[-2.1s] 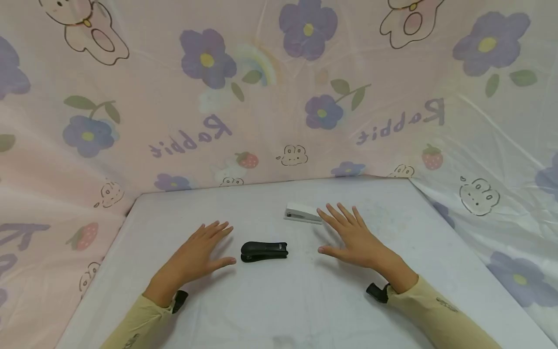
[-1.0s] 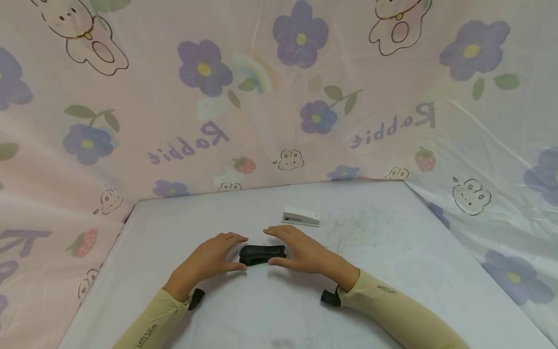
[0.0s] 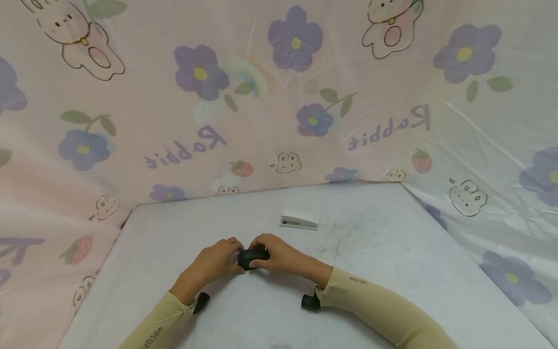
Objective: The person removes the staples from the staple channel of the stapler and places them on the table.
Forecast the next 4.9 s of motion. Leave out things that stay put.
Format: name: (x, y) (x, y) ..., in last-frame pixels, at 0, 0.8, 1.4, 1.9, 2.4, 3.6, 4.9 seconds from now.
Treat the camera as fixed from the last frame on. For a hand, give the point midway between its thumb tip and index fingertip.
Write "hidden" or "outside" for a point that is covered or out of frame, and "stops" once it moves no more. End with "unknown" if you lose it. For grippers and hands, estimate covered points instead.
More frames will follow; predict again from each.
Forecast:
black stapler: (256, 258) (256, 257) (256, 257) (256, 257) (259, 257) (266, 260) (276, 259)
right hand: (251, 260) (251, 260) (251, 260) (251, 257) (255, 252) (281, 249) (305, 253)

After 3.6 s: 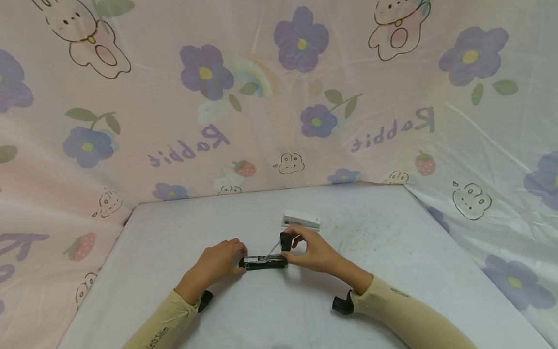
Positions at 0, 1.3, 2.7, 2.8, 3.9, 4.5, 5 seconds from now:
right hand: (283, 249) (308, 254) (277, 257) (270, 260) (262, 268) (260, 266) (258, 261)

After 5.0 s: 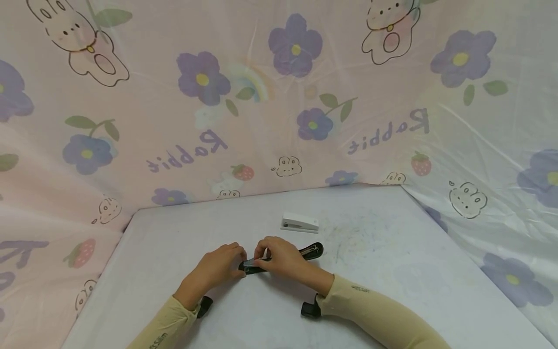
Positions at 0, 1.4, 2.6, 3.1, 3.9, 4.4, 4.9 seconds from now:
black stapler: (260, 269) (259, 266) (274, 261) (280, 262) stops
silver staple strip: (250, 263) (258, 276) (263, 287) stops
left hand: (246, 272) (245, 271) (245, 271) (250, 268) (260, 233) (275, 223) (283, 224)
right hand: (257, 264) (263, 278) (270, 291) (272, 287) (300, 222) (298, 218) (294, 217)

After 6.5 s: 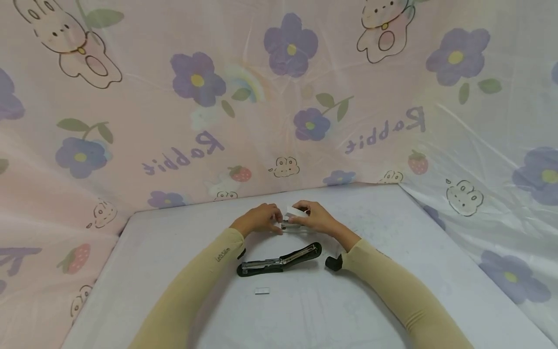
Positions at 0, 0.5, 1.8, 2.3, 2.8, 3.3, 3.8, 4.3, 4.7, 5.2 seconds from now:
white stapler: (296, 220) (300, 223) (304, 224) (310, 224) (313, 223) (315, 224) (314, 225) (311, 223) (307, 223) (307, 223)
right hand: (292, 215) (302, 210) (320, 209) (327, 210) (336, 214) (340, 221) (324, 214) (303, 224) (299, 227) (298, 227)

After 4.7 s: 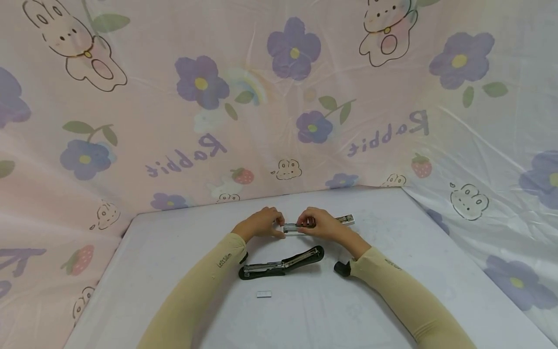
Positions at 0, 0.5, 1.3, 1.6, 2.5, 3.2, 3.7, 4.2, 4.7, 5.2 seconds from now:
silver staple strip: (292, 226) (292, 226) (291, 226) (291, 226) (291, 225) (294, 226) (297, 232) (300, 239) stops
right hand: (301, 229) (300, 230) (299, 227) (298, 227) (296, 225) (301, 226) (305, 234) (306, 239) (306, 242) (305, 244)

